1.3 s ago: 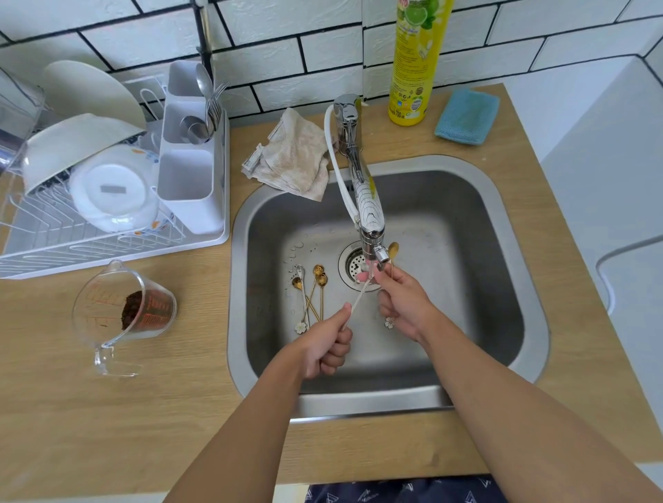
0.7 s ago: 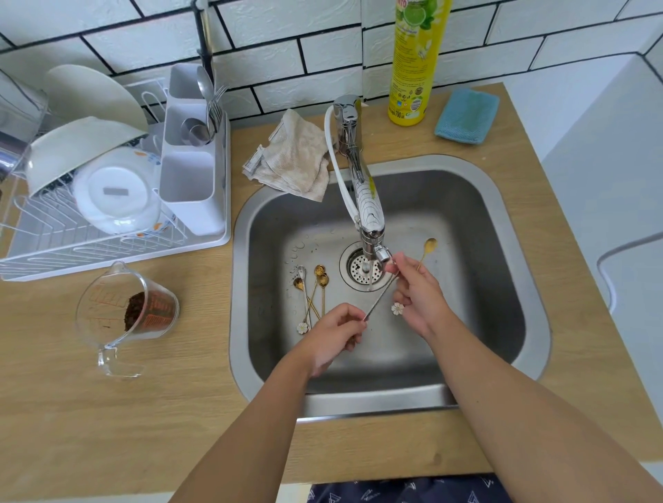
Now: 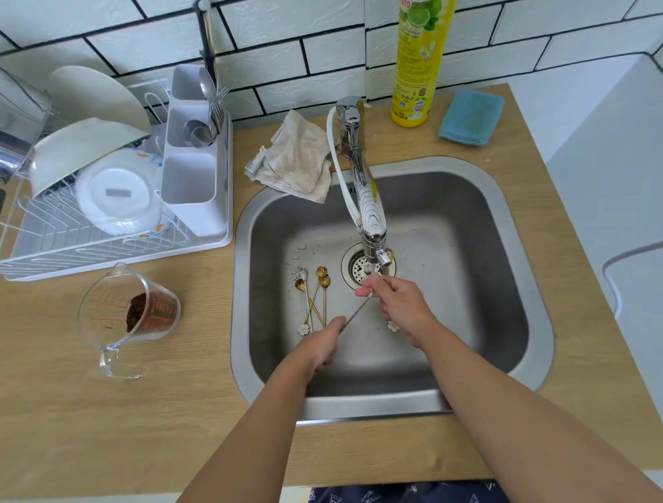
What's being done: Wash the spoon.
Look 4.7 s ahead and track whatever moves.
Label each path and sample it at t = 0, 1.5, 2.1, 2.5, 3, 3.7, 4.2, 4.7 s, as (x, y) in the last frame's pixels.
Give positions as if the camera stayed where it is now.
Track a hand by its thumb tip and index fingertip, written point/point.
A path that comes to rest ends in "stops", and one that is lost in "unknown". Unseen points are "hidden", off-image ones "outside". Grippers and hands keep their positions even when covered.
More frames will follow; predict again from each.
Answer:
gold flower-handled spoon: (391, 288) (429, 276) (392, 290) (396, 287) (392, 289) (437, 277) (414, 277) (425, 280)
long silver spoon: (357, 309) (403, 265) (361, 299) (361, 299) (362, 302) (400, 280) (410, 274) (418, 279)
left hand: (343, 314)/(332, 347) (375, 266)/(378, 295) (352, 305)/(351, 331) (347, 310)/(345, 336) (344, 314)/(342, 334) (361, 305)/(369, 305) (387, 315)/(378, 316) (326, 307)/(319, 304)
right hand: (374, 273)/(363, 283) (410, 260)/(409, 256) (362, 288)/(361, 291) (377, 265)/(372, 271) (380, 271)/(370, 280) (424, 256)/(418, 261) (414, 257)/(402, 267) (404, 257)/(395, 267)

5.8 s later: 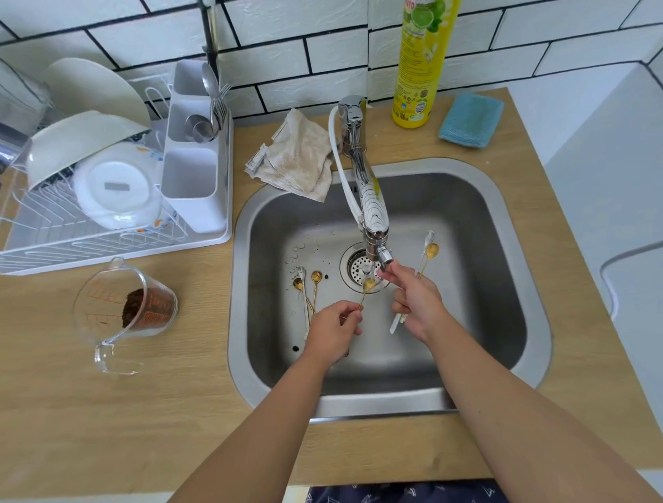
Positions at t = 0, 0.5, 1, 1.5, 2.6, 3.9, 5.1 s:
gold flower-handled spoon: (417, 281) (399, 288) (396, 288) (392, 291) (395, 287) (393, 289) (398, 288)
long silver spoon: (412, 282) (397, 286) (395, 289) (392, 292) (391, 293) (387, 296) (395, 288)
left hand: (355, 311)/(361, 310) (360, 310)/(371, 311) (358, 311)/(370, 316) (357, 310)/(367, 314) (361, 306)/(364, 312) (361, 308)/(365, 318) (364, 297)/(367, 307)
right hand: (392, 265)/(388, 272) (373, 276)/(368, 281) (365, 284)/(364, 287) (368, 284)/(363, 293) (366, 277)/(361, 282) (363, 291)/(357, 285) (371, 284)/(368, 280)

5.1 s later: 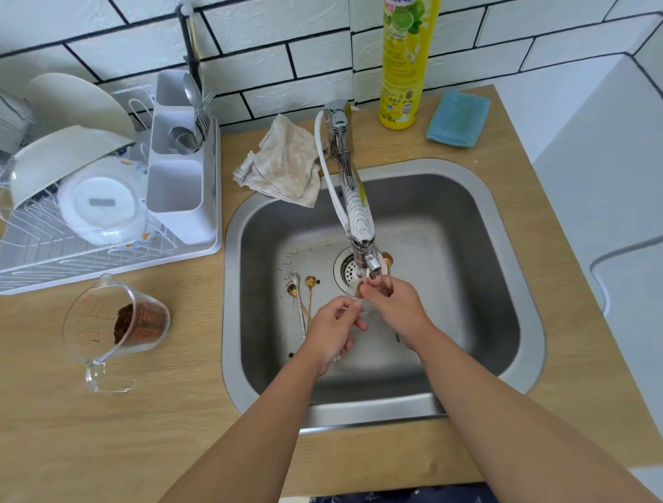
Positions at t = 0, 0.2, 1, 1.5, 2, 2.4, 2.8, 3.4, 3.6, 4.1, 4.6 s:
gold flower-handled spoon: (392, 291) (418, 281) (438, 280) (439, 282) (431, 276) (434, 279) (441, 283) (404, 286) (405, 289) (408, 286) (389, 297)
long silver spoon: (388, 291) (414, 276) (437, 275) (439, 276) (421, 275) (426, 276) (436, 281) (396, 289) (398, 292) (399, 287) (387, 307)
gold flower-handled spoon: (351, 315) (369, 279) (387, 276) (392, 279) (385, 279) (387, 275) (400, 276) (379, 291) (369, 300) (367, 305) (357, 308)
left hand: (357, 301)/(362, 311) (375, 273)/(378, 290) (368, 283)/(369, 297) (367, 283)/(374, 292) (365, 279)/(371, 298) (362, 278)/(361, 296) (370, 284)/(380, 295) (362, 305)/(371, 309) (355, 313)/(363, 316) (363, 317)/(367, 326) (351, 316)/(354, 322)
right hand: (364, 288)/(361, 284) (396, 265)/(392, 267) (415, 263)/(411, 269) (423, 262)/(419, 268) (408, 257)/(408, 256) (412, 256)/(410, 257) (416, 256)/(422, 272) (368, 280)/(370, 282) (371, 281)/(372, 284) (367, 280)/(373, 275) (354, 304)/(357, 295)

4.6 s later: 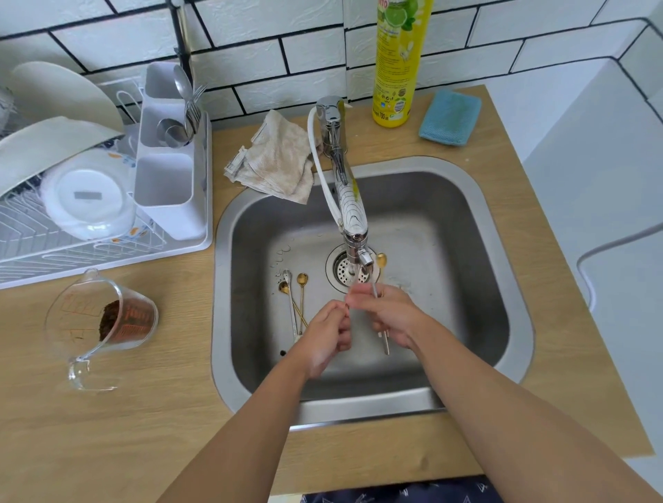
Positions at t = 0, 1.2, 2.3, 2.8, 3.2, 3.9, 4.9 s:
gold flower-handled spoon: (381, 294) (379, 294) (405, 277) (400, 283) (400, 282) (394, 285) (382, 282)
long silver spoon: (379, 304) (377, 295) (402, 276) (396, 281) (396, 281) (390, 283) (378, 282)
gold flower-handled spoon: (349, 305) (340, 316) (402, 282) (401, 285) (399, 284) (393, 287) (380, 285)
gold flower-handled spoon: (301, 308) (301, 308) (301, 308) (301, 308) (294, 301) (341, 309) (348, 317)
left hand: (343, 312)/(346, 318) (341, 301)/(323, 337) (385, 302)/(368, 311) (285, 318)/(286, 302) (289, 302)/(287, 297) (341, 307)/(349, 299) (345, 305)/(355, 304)
right hand: (346, 301)/(349, 292) (357, 275)/(347, 288) (396, 260)/(382, 267) (386, 259)/(380, 268) (384, 259)/(378, 269) (372, 267)/(371, 270) (350, 284)/(355, 276)

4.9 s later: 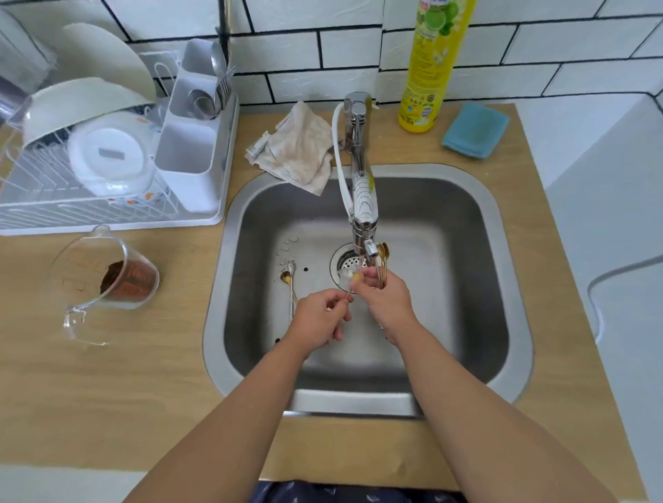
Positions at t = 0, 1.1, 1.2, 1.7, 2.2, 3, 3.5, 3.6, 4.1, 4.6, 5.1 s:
left hand: (344, 301)/(354, 301) (343, 300)/(354, 310) (342, 301)/(353, 311) (344, 297)/(351, 312) (341, 292)/(345, 311) (350, 294)/(351, 315) (343, 292)/(343, 311) (344, 292)/(343, 311) (346, 293)/(344, 312) (343, 289)/(337, 309) (344, 291)/(328, 312)
right hand: (352, 281)/(358, 274) (355, 275)/(351, 282) (358, 274)/(349, 277) (365, 267)/(354, 283) (352, 275)/(348, 277) (353, 272)/(353, 285) (356, 277)/(349, 277) (355, 274)/(348, 278) (357, 279)/(350, 277) (353, 278)/(346, 268) (352, 269)/(346, 270)

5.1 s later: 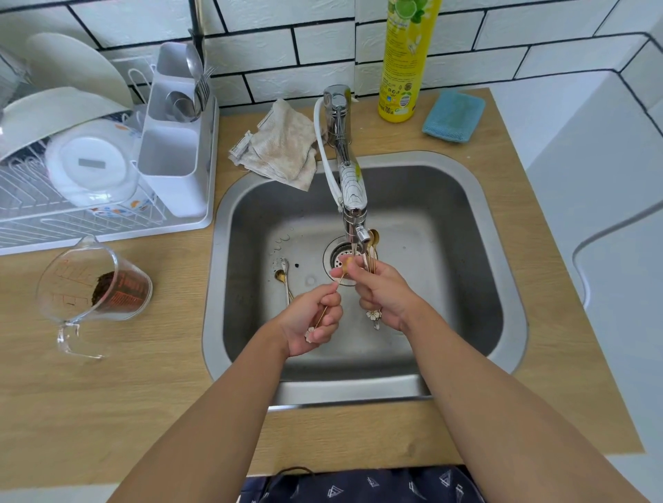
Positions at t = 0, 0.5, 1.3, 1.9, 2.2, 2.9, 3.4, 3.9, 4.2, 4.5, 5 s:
gold flower-handled spoon: (374, 273) (378, 269) (377, 277) (418, 261) (422, 262) (373, 278) (374, 278) (393, 271) (379, 276) (400, 265) (393, 267)
long silver spoon: (370, 274) (374, 267) (374, 275) (418, 255) (422, 254) (371, 277) (372, 277) (391, 267) (377, 274) (399, 262) (396, 263)
gold flower-handled spoon: (373, 275) (377, 271) (376, 279) (417, 263) (421, 264) (372, 280) (372, 280) (392, 273) (378, 278) (400, 267) (392, 269)
gold flower-handled spoon: (330, 298) (336, 300) (335, 303) (377, 263) (387, 257) (336, 288) (332, 286) (345, 278) (336, 285) (364, 275) (390, 271)
left hand: (339, 283)/(326, 304) (340, 281)/(337, 306) (343, 286)/(348, 311) (339, 282)/(346, 278) (354, 271)/(367, 266) (336, 287)/(327, 313) (333, 278)/(318, 310) (332, 285)/(329, 309) (319, 290)/(321, 308) (340, 293)/(346, 295) (376, 297)/(366, 299)
right hand: (346, 261)/(340, 262) (355, 257)/(348, 261) (346, 268)/(345, 269) (408, 242)/(399, 247) (412, 243)/(416, 235) (349, 262)/(347, 267) (355, 260)/(345, 265) (373, 253)/(365, 259) (355, 259)/(349, 269) (386, 243)/(375, 249) (390, 243)/(380, 261)

